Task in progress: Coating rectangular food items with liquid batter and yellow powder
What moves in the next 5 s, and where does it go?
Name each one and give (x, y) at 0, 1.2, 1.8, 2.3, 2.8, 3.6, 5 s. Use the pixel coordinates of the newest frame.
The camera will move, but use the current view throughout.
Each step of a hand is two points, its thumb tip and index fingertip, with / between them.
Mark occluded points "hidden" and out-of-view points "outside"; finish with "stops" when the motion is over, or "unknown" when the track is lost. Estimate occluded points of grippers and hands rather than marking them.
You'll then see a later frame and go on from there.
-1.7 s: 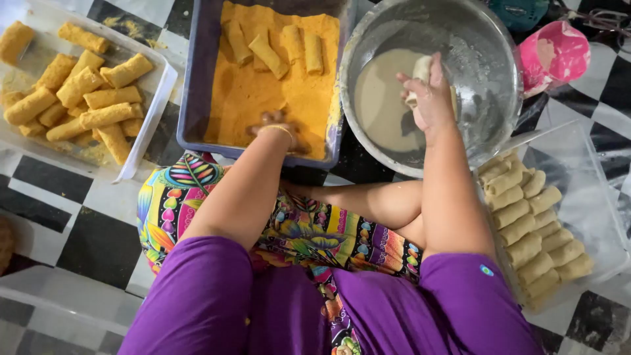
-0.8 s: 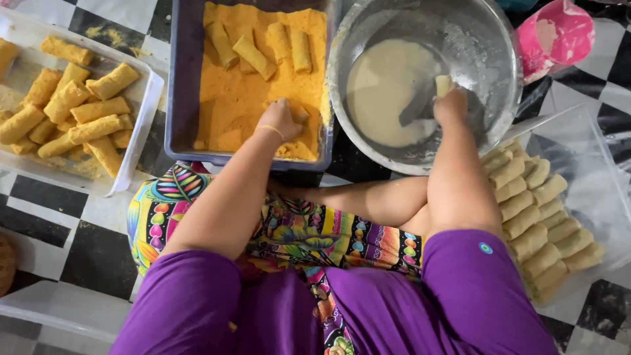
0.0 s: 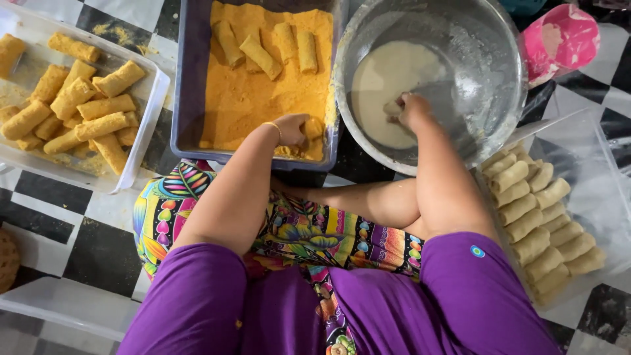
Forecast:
rolled pastry: (313, 128) (269, 45) stops
rolled pastry: (394, 110) (298, 125) (298, 125) (305, 127) (274, 97) (218, 87) (218, 87)
bunch of pale rolled pastries: hidden hidden hidden (529, 170) (526, 174) (608, 105) hidden
left hand: (306, 148)/(310, 130) (301, 141)/(289, 127) (285, 106)/(269, 115) (299, 138)/(304, 131) (277, 91)/(278, 93) (212, 44)/(203, 40) (271, 79)/(262, 70)
right hand: (393, 121)/(396, 107) (408, 74)/(410, 67) (528, 170)/(547, 183) (526, 166)/(549, 174) (518, 165)/(538, 170) outside (392, 104)/(393, 93)

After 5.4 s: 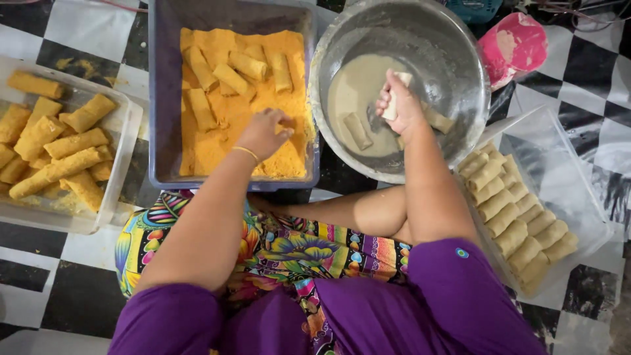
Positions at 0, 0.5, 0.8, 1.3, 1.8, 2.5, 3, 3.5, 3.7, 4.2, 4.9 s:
rolled pastry: (396, 95) (299, 141) (291, 136) (291, 136) (292, 145) (213, 103) stops
rolled pastry: hidden (387, 111) (385, 107) (383, 102) (393, 102) (290, 141) (290, 141) (290, 139) (286, 84) (286, 48) (286, 48)
rolled pastry: (357, 131) (357, 131) (357, 131) (357, 131) (357, 131) (357, 129) (357, 127) (361, 104) (374, 103) (305, 146) (293, 136)
rolled pastry: (415, 120) (415, 120) (415, 120) (415, 120) (415, 120) (415, 120) (415, 120) (415, 120) (415, 120) (415, 120) (403, 110)
left hand: (286, 135)/(284, 122) (274, 153)/(267, 151) (306, 146)/(288, 139) (276, 121)/(260, 118) (295, 160)/(290, 138) (279, 121)/(275, 131) (282, 117)/(268, 121) (293, 153)/(285, 142) (288, 110)/(278, 103) (277, 156)/(271, 149) (281, 119)/(275, 119)
right hand: (392, 71)/(389, 89) (310, 141)/(299, 121) (368, 82)/(368, 76) (380, 110)/(385, 97) (388, 84)/(389, 84) (324, 108)/(313, 106) (364, 131)/(365, 122) (362, 92)/(357, 90) (362, 92)/(373, 80) (311, 155)/(296, 132) (412, 105)/(416, 97)

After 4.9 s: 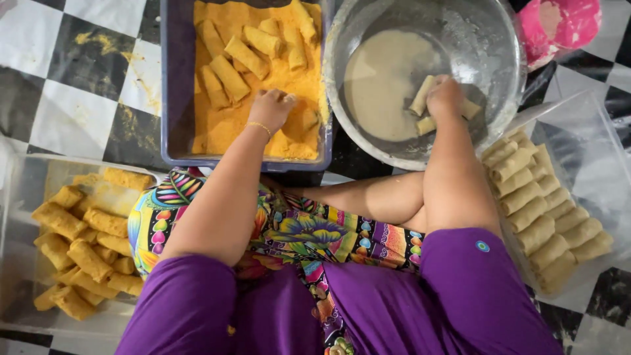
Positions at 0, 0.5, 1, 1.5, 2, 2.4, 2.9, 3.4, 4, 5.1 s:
rolled pastry: (308, 120) (304, 126) (251, 81) (223, 123) stops
rolled pastry: (424, 96) (390, 97) (385, 93) (399, 79) (297, 124) (297, 124) (297, 124) (309, 61) (316, 42) (316, 42)
rolled pastry: (426, 125) (426, 125) (426, 125) (426, 125) (426, 125) (425, 120) (378, 115) (403, 90) (303, 114) (301, 126)
rolled pastry: (469, 108) (469, 108) (469, 108) (469, 108) (469, 108) (469, 108) (469, 108) (469, 108) (469, 108) (378, 114)
left hand: (296, 103)/(291, 103) (310, 140)/(295, 133) (260, 75)/(250, 77) (304, 140)/(293, 119) (299, 98)/(295, 107) (293, 103)/(283, 103) (302, 139)/(294, 127) (302, 93)/(286, 74) (304, 120)/(295, 125) (310, 142)/(299, 130)
right hand: (433, 90)/(439, 81) (394, 111)/(397, 87) (376, 87)/(372, 82) (389, 69)/(394, 61) (354, 86)/(348, 77) (428, 119)/(437, 116) (385, 116)/(382, 106) (400, 69)/(399, 72) (361, 83)/(356, 70) (388, 117)/(386, 111)

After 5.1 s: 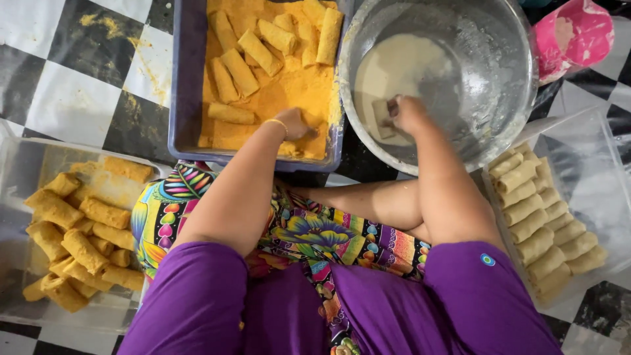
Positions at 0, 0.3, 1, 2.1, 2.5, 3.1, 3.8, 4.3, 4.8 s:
rolled pastry: (309, 122) (301, 65) (303, 38) stops
rolled pastry: (385, 115) (384, 108) (308, 131) (292, 138) (298, 121) (272, 88) (241, 62) stops
bunch of pale rolled pastries: hidden hidden hidden (520, 173) (510, 176) (504, 174) (515, 166) (527, 109) (418, 97)
left hand: (316, 139)/(306, 128) (303, 80)/(293, 67) (305, 104)/(315, 117) (310, 142)/(297, 131) (302, 116)/(303, 108) (277, 90)/(276, 91) (272, 79)/(264, 69) (285, 94)/(278, 75) (288, 103)/(286, 84)
right hand: (394, 119)/(392, 113) (387, 103)/(385, 96) (358, 97)/(350, 92) (532, 159)/(526, 168) (516, 169)/(526, 164) (503, 156)/(518, 155) (506, 160)/(522, 147) (527, 100)/(547, 76) (424, 89)/(435, 73)

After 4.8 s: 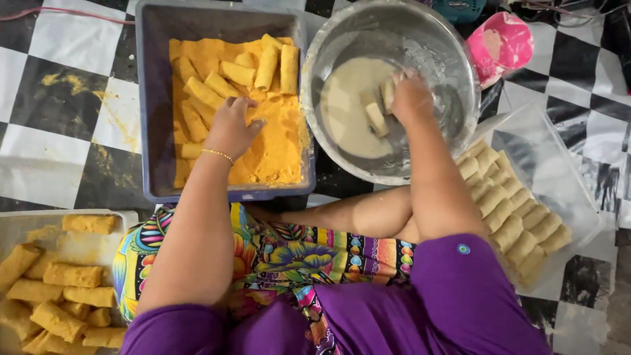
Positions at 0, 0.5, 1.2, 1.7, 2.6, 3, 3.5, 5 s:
rolled pastry: hidden (357, 116) (372, 93) (282, 157) (278, 148) (279, 135) (212, 51) (212, 51)
rolled pastry: hidden (388, 97) (388, 97) (388, 97) (352, 110) (356, 104) (359, 80) (263, 134)
rolled pastry: hidden (344, 139) (344, 139) (344, 139) (344, 139) (344, 139) (344, 139) (363, 85)
left hand: (259, 127)/(253, 108) (260, 129)/(255, 113) (284, 156)/(277, 135) (274, 160)/(269, 150) (274, 151)/(273, 147) (273, 149)/(273, 143) (266, 143)/(271, 126) (263, 149)/(265, 138)
right hand: (387, 99)/(395, 83) (360, 113)/(367, 104) (356, 83)/(361, 89) (298, 132)/(292, 129) (354, 119)/(357, 107) (357, 98)/(358, 97) (350, 98)/(359, 65) (350, 93)/(367, 59)

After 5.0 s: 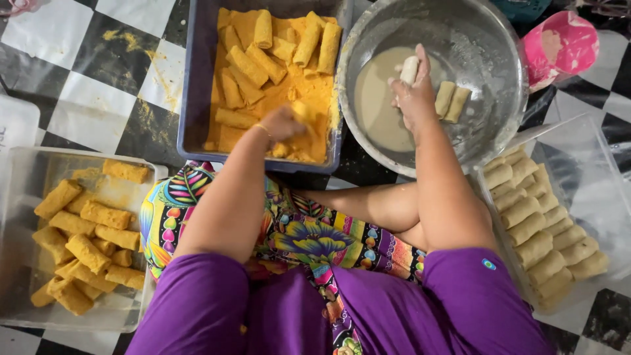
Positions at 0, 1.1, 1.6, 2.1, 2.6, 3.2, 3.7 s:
rolled pastry: (300, 113) (253, 104) stops
rolled pastry: (408, 75) (306, 128) (310, 128) (308, 136) (320, 134) (273, 62) (238, 72)
rolled pastry: (444, 99) (422, 97) (388, 118) (382, 120) (386, 120) (403, 97) (391, 67)
left hand: (298, 129)/(301, 118) (305, 100)/(299, 94) (310, 144)/(306, 116) (318, 98)/(304, 82) (314, 149)/(318, 125) (293, 88)/(275, 70) (323, 130)/(318, 113)
right hand: (393, 82)/(416, 48) (433, 89)/(435, 83) (394, 110)/(391, 108) (387, 125)/(380, 116) (388, 118)/(384, 114) (411, 73)/(402, 80) (391, 82)/(399, 48)

